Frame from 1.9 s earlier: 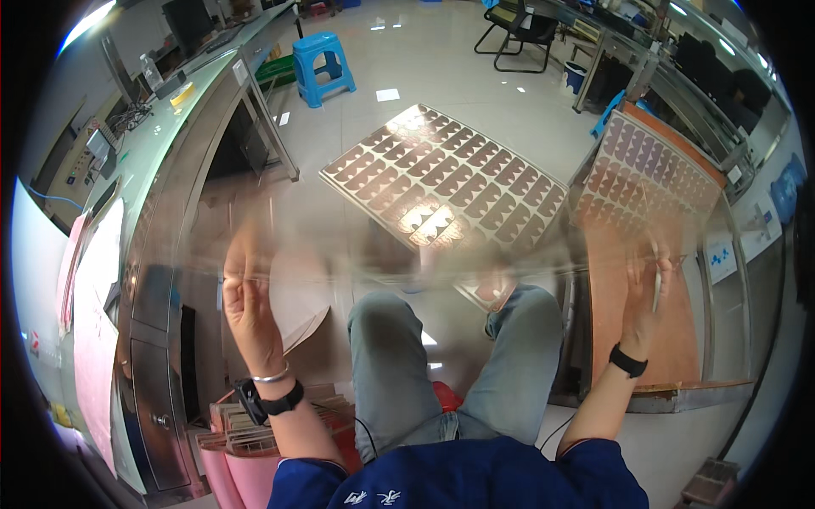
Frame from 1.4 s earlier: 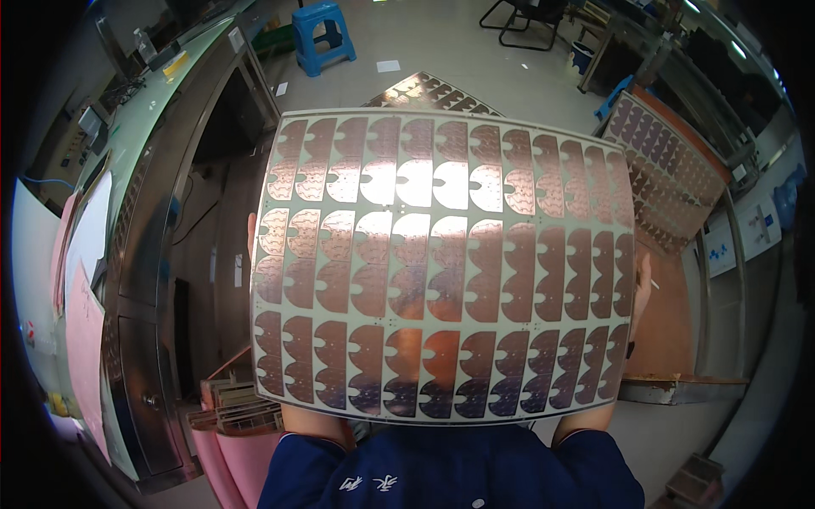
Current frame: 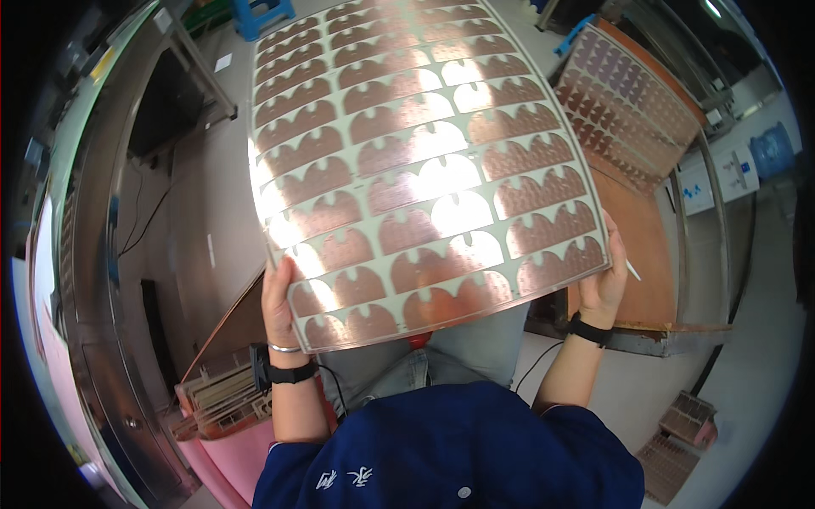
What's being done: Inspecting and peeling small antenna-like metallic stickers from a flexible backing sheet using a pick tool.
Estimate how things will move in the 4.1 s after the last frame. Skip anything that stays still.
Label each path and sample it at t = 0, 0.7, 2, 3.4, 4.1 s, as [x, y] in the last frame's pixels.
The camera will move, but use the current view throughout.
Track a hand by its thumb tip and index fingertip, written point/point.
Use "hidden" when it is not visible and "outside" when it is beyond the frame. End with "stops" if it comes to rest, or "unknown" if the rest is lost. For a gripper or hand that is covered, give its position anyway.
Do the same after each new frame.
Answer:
copper-patterned backing sheet: [407, 159] [416, 165] [421, 184] [410, 193] [422, 196]
white pick tool: [632, 268] [621, 258] [637, 257] [651, 269] [655, 287]
left hand: [279, 261]/[291, 237] [261, 272]/[280, 252] [266, 248]/[278, 221] [246, 248]/[258, 222] [232, 267]/[237, 247]
right hand: [616, 233]/[597, 211] [607, 228]/[572, 209] [626, 223]/[627, 207] [641, 226]/[639, 207] [658, 240]/[653, 215]

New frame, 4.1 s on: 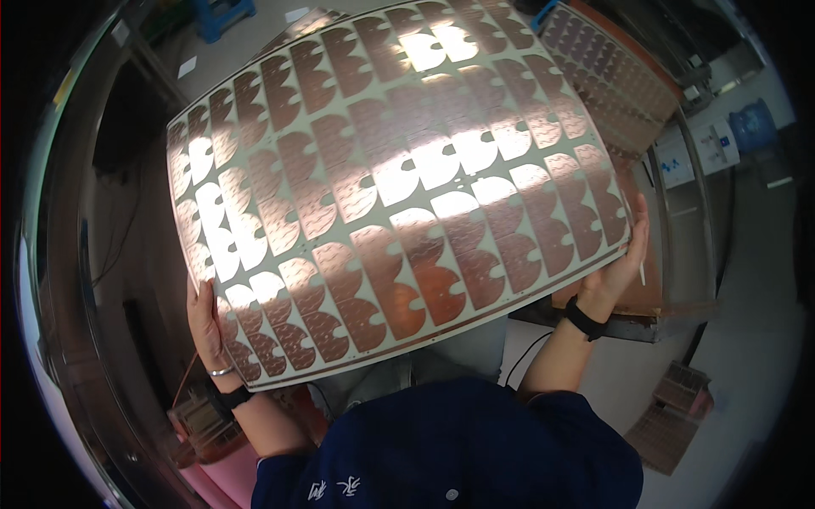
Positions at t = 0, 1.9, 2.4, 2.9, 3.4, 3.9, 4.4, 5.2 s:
copper-patterned backing sheet: [388, 191] [319, 134] [345, 187] [336, 139] [316, 67] [366, 12] [646, 71] [607, 65]
white pick tool: [642, 271] [630, 212] [600, 203] [571, 195] [566, 199] [560, 205] [646, 219] [555, 76]
left hand: [202, 281]/[205, 259] [147, 297]/[152, 286] [169, 228]/[160, 199] [232, 244]/[269, 201] [286, 218]/[279, 176] [275, 213]/[261, 175] [241, 189]/[238, 175] [260, 182]/[258, 174]
right hand: [644, 223]/[638, 196] [621, 174]/[614, 158] [601, 163]/[583, 148] [558, 171]/[538, 162] [555, 183]/[536, 157] [529, 187]/[520, 150] [648, 175]/[652, 158] [539, 62]/[574, 63]

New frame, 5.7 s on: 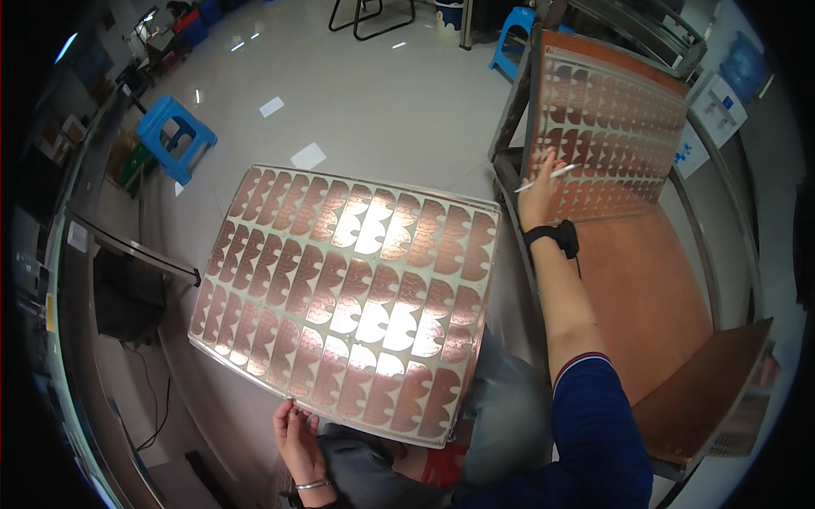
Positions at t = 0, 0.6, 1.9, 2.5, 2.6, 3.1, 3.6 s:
copper-patterned backing sheet: [609, 143] [627, 151] stops
copper-patterned backing sheet: [350, 293] [344, 296] [374, 327] [325, 313] [326, 317] [370, 370] [393, 397]
white pick tool: [545, 178] [526, 216] [627, 362] [521, 455] [559, 440] [673, 385] [666, 412]
left hand: [290, 414]/[288, 401] [298, 414]/[281, 398] [275, 474]/[261, 445] [300, 506]/[300, 480] [292, 500]/[291, 483] [267, 491]/[261, 477] [267, 493]/[265, 474]
right hand: [525, 179]/[554, 151] [516, 199]/[523, 176] [599, 353]/[555, 323] [494, 450]/[479, 413] [526, 435]/[504, 399] [666, 362]/[668, 318] [664, 391]/[662, 348]

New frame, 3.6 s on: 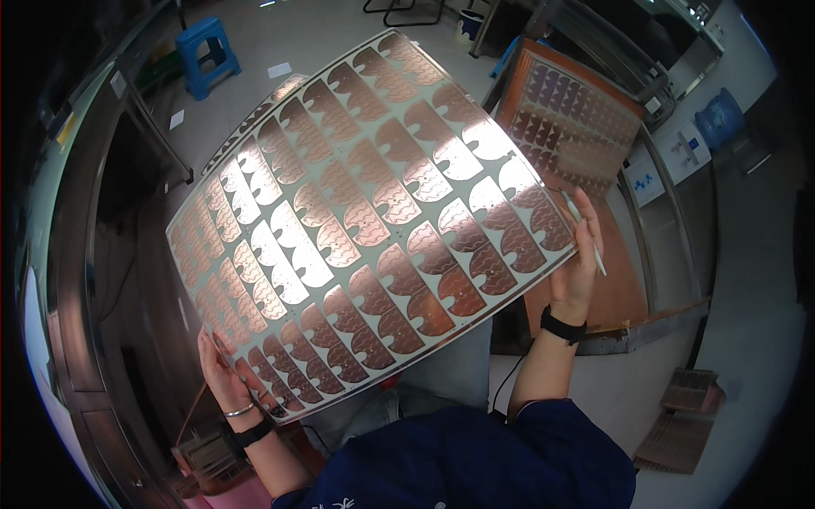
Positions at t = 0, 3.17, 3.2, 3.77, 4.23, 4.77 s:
copper-patterned backing sheet: [363, 229] [375, 195] [373, 193] [379, 208] [387, 221] [400, 149]
white pick tool: [595, 252] [554, 251] [561, 245] [576, 263] [562, 231] [519, 255]
left hand: [204, 337]/[210, 319] [311, 295]/[305, 267] [307, 292]/[299, 265] [276, 310]/[274, 285] [256, 317]/[273, 293] [311, 296]/[321, 264]
right hand: [584, 218]/[575, 190] [536, 218]/[519, 201] [546, 214]/[527, 198] [553, 234]/[546, 208] [542, 207]/[513, 207] [504, 234]/[492, 211]

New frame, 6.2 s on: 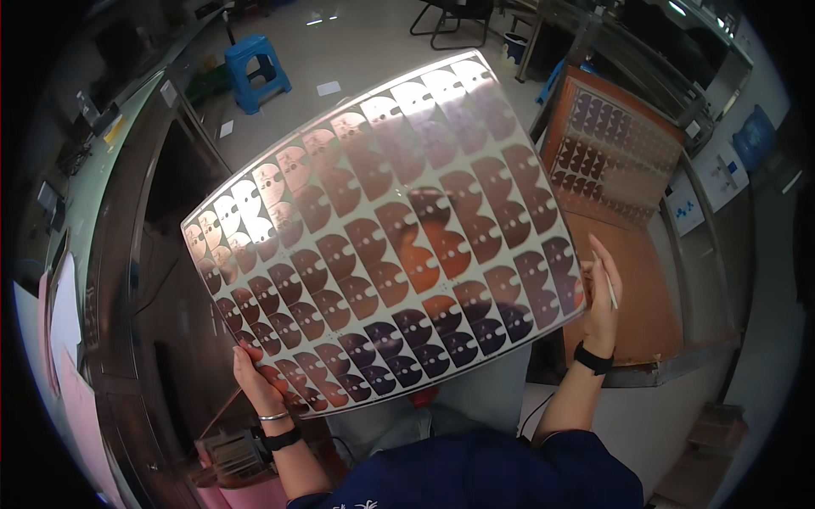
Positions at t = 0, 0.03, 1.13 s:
white pick tool: [611, 291] [608, 287] [602, 261]
left hand: [232, 345]/[251, 349] [232, 345]/[251, 347] [212, 334]/[217, 321]
right hand: [598, 260]/[590, 241] [593, 259]/[583, 243] [584, 238]/[578, 227]

